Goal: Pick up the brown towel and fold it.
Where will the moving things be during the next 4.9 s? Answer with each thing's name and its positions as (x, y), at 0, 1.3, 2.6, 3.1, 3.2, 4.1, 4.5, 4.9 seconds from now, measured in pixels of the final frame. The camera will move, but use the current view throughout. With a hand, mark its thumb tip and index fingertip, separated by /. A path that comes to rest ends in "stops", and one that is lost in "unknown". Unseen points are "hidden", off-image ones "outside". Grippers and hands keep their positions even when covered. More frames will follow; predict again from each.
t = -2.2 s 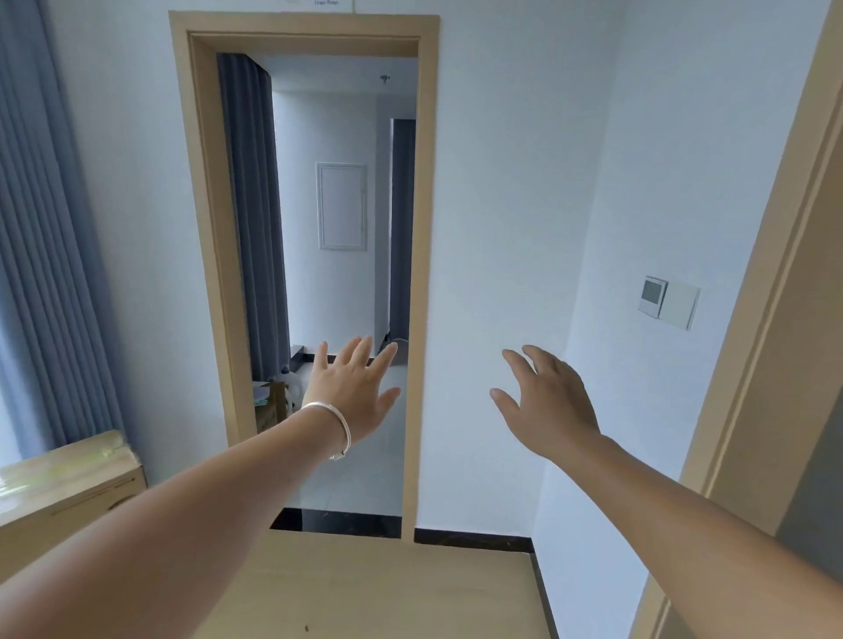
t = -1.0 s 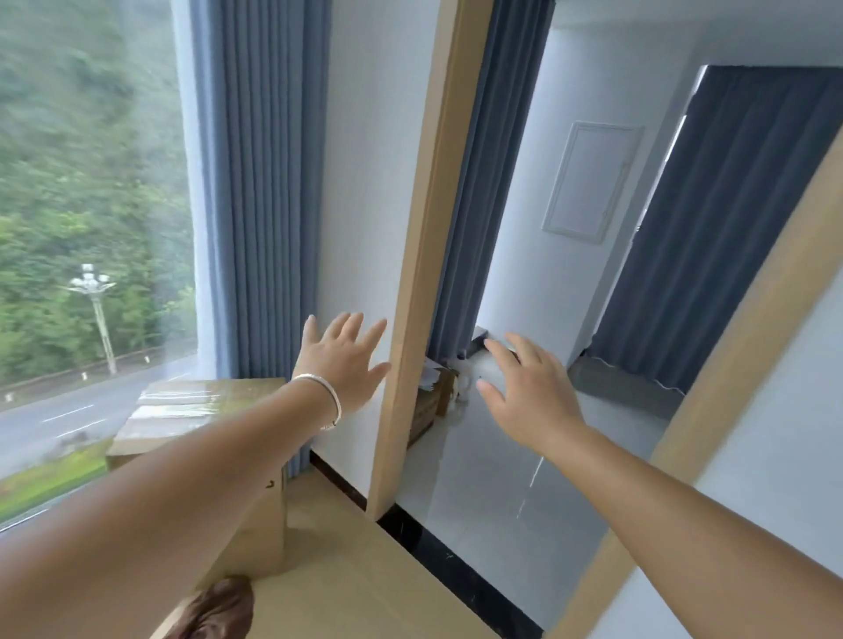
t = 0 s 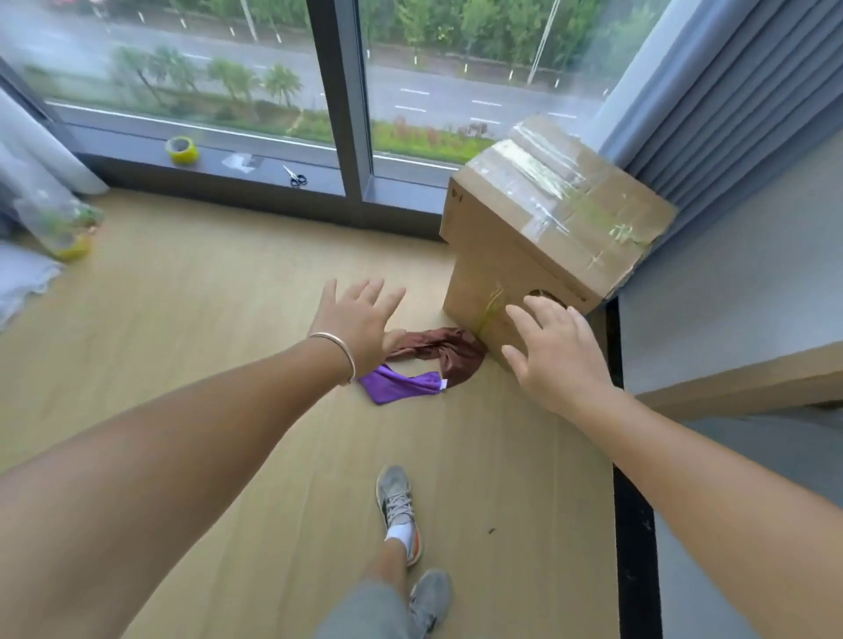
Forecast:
purple towel: (395, 383) (379, 369) (328, 306) (249, 318) (239, 323) (222, 430) (142, 467) (163, 493)
left hand: (403, 323)/(401, 281) (415, 366)/(414, 363) (302, 292)/(309, 290) (214, 332)/(219, 332) (206, 339)/(209, 339) (165, 497)/(167, 514) outside (124, 609)/(129, 603)
right hand: (505, 342)/(511, 301) (431, 371)/(428, 363) (343, 302)/(338, 302) (246, 285)/(244, 290) (228, 287)/(225, 295) (218, 352)/(213, 358) (113, 357)/(100, 359) (218, 392)/(193, 397)

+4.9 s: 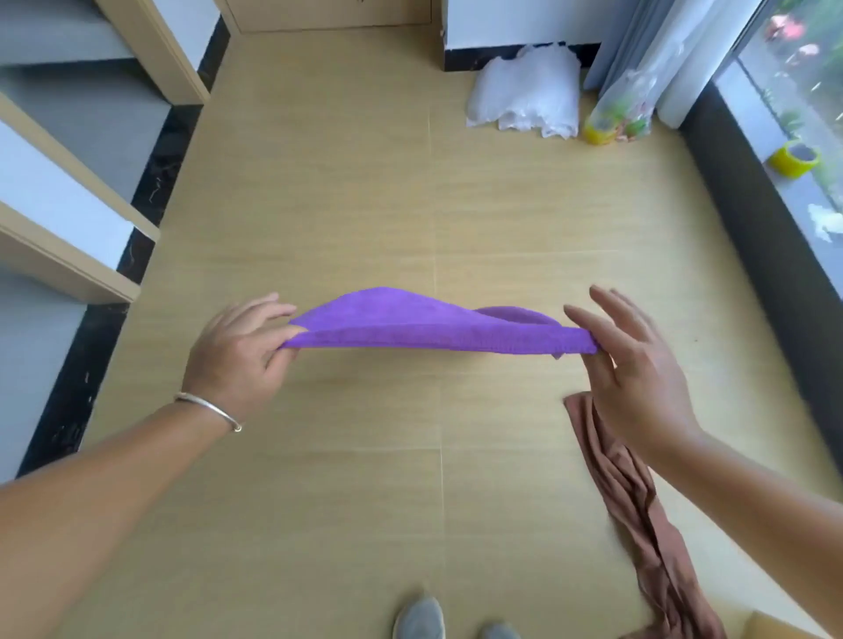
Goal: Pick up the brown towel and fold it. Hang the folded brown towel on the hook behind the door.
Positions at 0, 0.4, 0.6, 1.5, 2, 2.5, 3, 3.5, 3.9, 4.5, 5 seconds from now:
purple towel: (428, 325) (452, 456) (446, 495) (447, 474) (450, 425) (449, 431) (452, 423) (487, 413) hidden hidden hidden
left hand: (290, 337)/(298, 337) (338, 577)/(353, 558) (349, 624)/(356, 615) (427, 461)/(426, 434) (436, 413)/(435, 391) (415, 493)/(416, 467) (384, 465)/(397, 437) (347, 352)/(369, 305) unknown
right hand: (587, 343)/(569, 310) (564, 571)/(546, 541) (557, 615)/(544, 590) (471, 460)/(467, 438) (476, 414)/(475, 393) (492, 506)/(482, 477) (513, 463)/(514, 454) (644, 373)/(630, 381) unknown

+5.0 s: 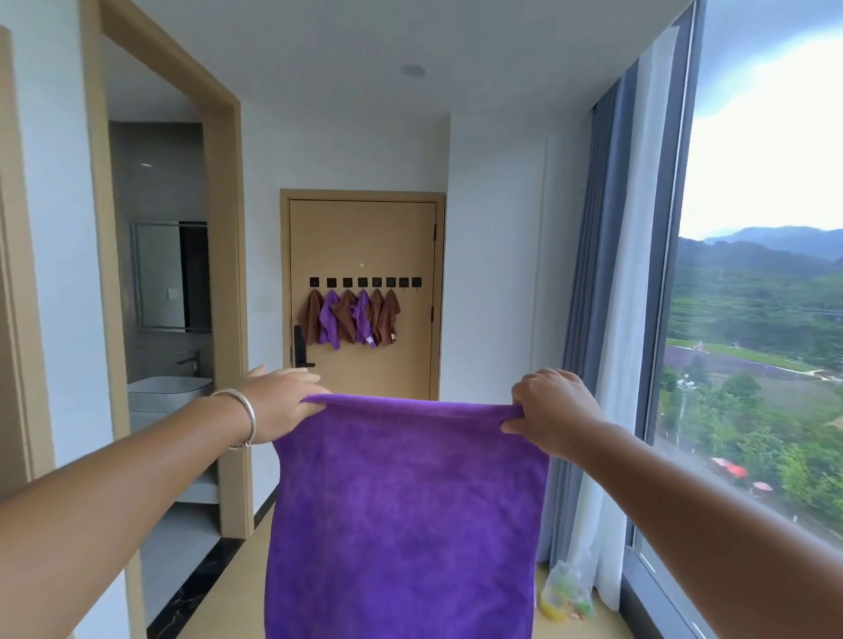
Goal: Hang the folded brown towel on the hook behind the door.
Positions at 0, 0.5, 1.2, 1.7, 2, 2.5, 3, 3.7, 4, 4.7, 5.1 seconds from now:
purple towel: (408, 516) (371, 418) (381, 370) (389, 343) (381, 339) (364, 327) (371, 321) (388, 312) (389, 304) (393, 295) (395, 297)
left hand: (326, 395)/(322, 416) (327, 362)/(336, 361) (345, 336)/(351, 326) (356, 323)/(360, 316) (356, 323)/(360, 318) (347, 317)/(351, 312) (353, 312)/(357, 307) (376, 303)/(380, 299) (382, 294)/(387, 293) (384, 287)/(393, 281) (396, 290)/(395, 289)
right hand: (499, 415)/(519, 410) (452, 364)/(462, 372) (432, 340)/(434, 336) (427, 325)/(428, 322) (418, 327)/(420, 325) (401, 317)/(403, 318) (400, 312)/(402, 313) (416, 304)/(416, 304) (421, 296)/(416, 295) (417, 287)/(412, 284) (408, 291)/(412, 292)

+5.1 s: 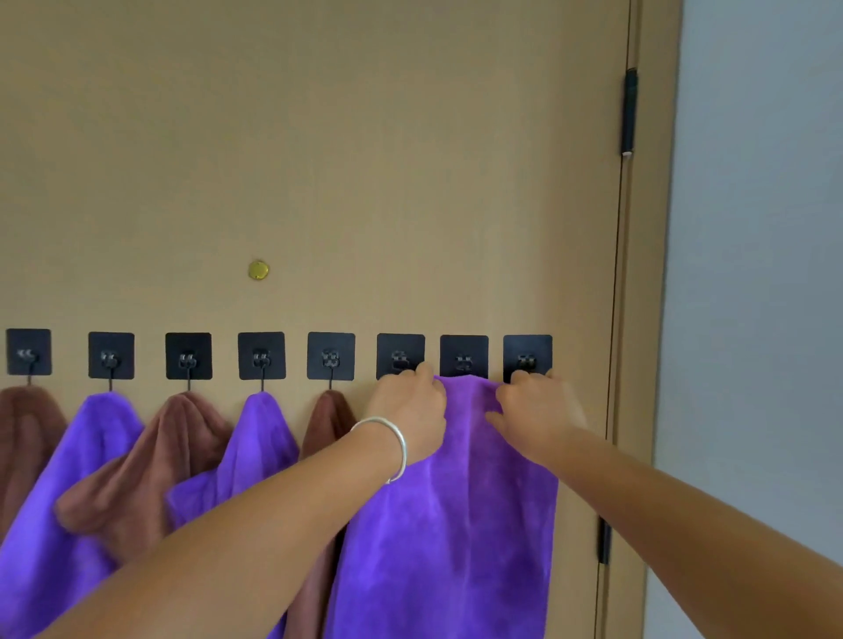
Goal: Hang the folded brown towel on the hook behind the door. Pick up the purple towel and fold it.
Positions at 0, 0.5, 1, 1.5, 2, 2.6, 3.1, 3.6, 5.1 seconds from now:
purple towel: (450, 520) (452, 537) (503, 586) (425, 602) (425, 602) hidden hidden hidden hidden
left hand: (428, 401)/(424, 395) (446, 438)/(441, 434) (445, 462)/(445, 463) (552, 471)/(564, 411) outside unknown
right hand: (493, 401)/(507, 404) (480, 453)/(480, 454) (493, 505)/(488, 474) (634, 510)/(630, 450) unknown

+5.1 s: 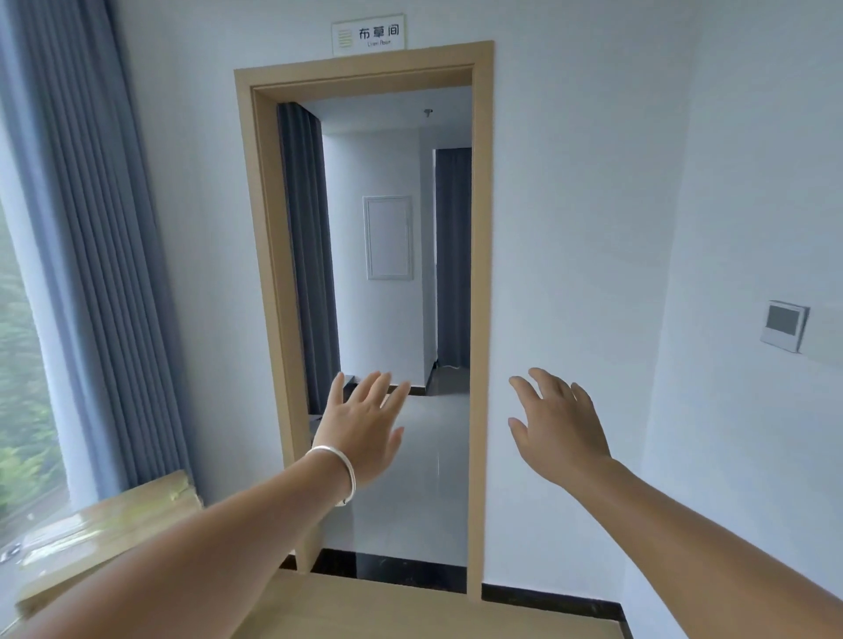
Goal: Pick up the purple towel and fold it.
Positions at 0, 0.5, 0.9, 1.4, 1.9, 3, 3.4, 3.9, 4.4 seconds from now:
left hand: (404, 423)/(405, 376) (384, 376)/(381, 348) (343, 360)/(337, 337) (201, 420)/(180, 404) (146, 547)/(108, 552) outside outside outside outside
right hand: (515, 413)/(516, 376) (460, 373)/(457, 349) (386, 354)/(384, 336) (247, 398)/(237, 383) (192, 492)/(165, 491) outside outside outside outside

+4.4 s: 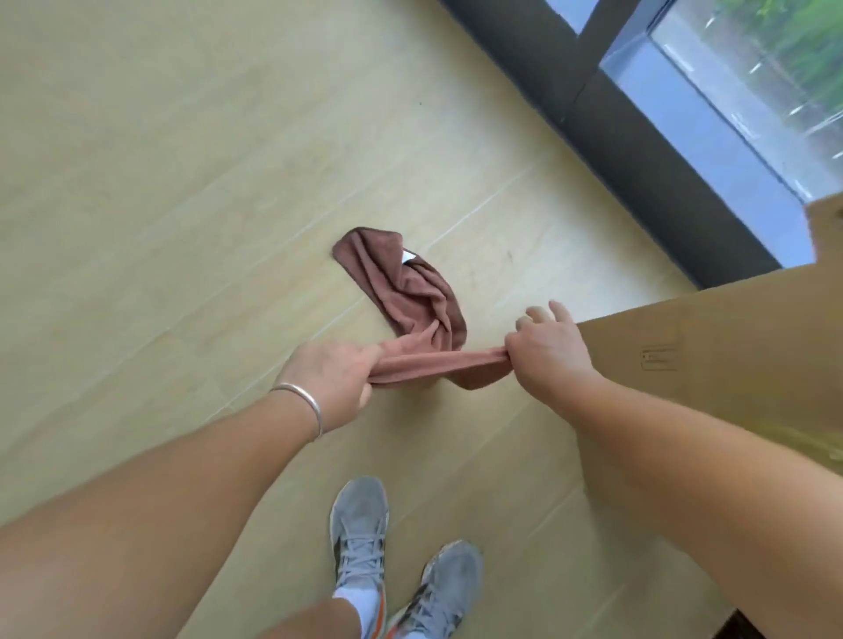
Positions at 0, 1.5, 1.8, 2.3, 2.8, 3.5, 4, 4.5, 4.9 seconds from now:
brown towel: (424, 323) (188, 457) (271, 434) (291, 410) (232, 348) (178, 396) hidden hidden hidden
left hand: (366, 376)/(376, 358) (132, 609)/(136, 598) (145, 445)/(144, 441) (283, 447)/(265, 415) (238, 409)/(222, 384) (45, 474)/(28, 433) unknown
right hand: (524, 345)/(515, 351) (390, 442)/(382, 446) (306, 325)/(301, 317) (336, 404)/(316, 380) (291, 386)/(275, 352) (239, 337)/(242, 297) unknown

